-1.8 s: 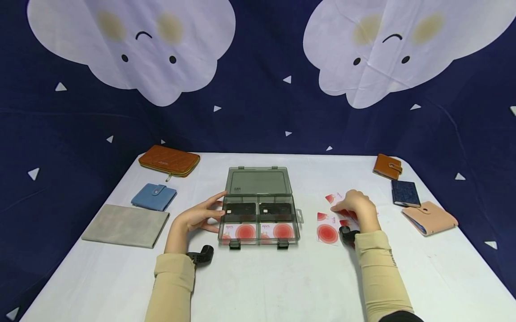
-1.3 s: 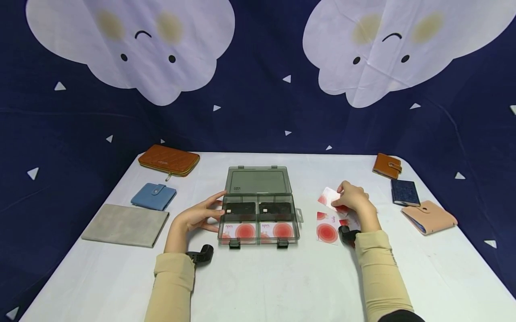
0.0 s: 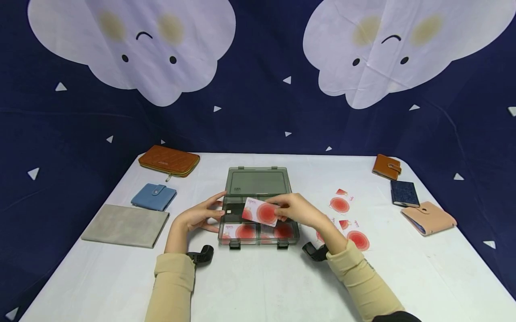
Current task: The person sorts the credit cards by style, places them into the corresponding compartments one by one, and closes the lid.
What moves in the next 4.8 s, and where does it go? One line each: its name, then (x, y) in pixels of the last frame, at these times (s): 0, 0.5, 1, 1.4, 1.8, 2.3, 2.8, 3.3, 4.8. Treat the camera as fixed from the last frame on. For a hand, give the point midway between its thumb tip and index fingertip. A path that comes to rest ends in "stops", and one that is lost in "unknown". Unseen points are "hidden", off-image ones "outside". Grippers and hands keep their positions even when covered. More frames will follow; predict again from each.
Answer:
red and white card: (260, 212) (243, 231) stops
red and white card: (341, 202) (341, 202) (341, 202) (341, 202) (340, 200) (319, 198) (318, 198) (308, 187) (276, 231)
right hand: (270, 208) (257, 226) (259, 223) (305, 200) (331, 214) (327, 203) (328, 204) (317, 187) (286, 222)

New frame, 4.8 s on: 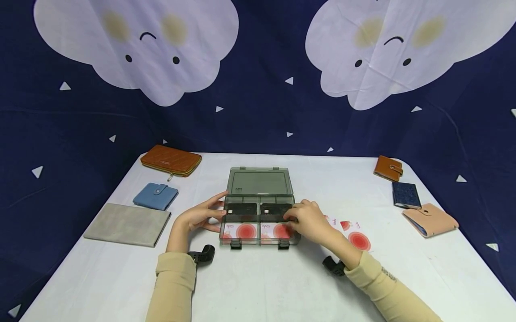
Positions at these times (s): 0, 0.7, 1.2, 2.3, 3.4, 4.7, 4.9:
red and white card: (330, 223) (326, 230) (323, 225) (286, 201) (241, 231) stops
right hand: (287, 223) (329, 229) (328, 224) (289, 196) (252, 226) (358, 236) (354, 232)

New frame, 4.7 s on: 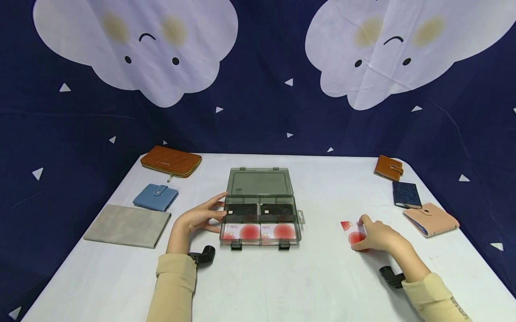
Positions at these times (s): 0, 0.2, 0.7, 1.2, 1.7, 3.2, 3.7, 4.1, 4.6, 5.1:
red and white card: (354, 234) (350, 230) (324, 212) (310, 192) (279, 215) (276, 233) stops
translucent gray card box lid: (260, 182) (260, 182) (260, 182) (260, 182) (260, 182) (259, 172) (260, 195) (261, 217) stops
left hand: (227, 203) (227, 204) (227, 203) (227, 203) (227, 203) (226, 204) (218, 192) (251, 242) stops
right hand: (358, 236) (355, 232) (333, 215) (319, 189) (288, 207) (293, 159) (286, 198) (282, 247) (282, 255) (278, 242)

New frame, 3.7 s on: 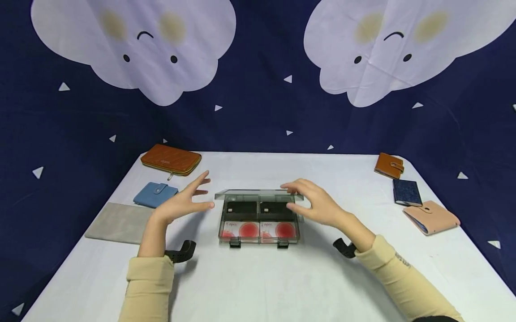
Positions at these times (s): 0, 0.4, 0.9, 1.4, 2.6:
translucent gray card box lid: (259, 193) (259, 215) stops
left hand: (217, 190) (249, 240) (250, 244) (249, 243) (245, 235)
right hand: (284, 197) (281, 245) (281, 254) (277, 240) (278, 242)

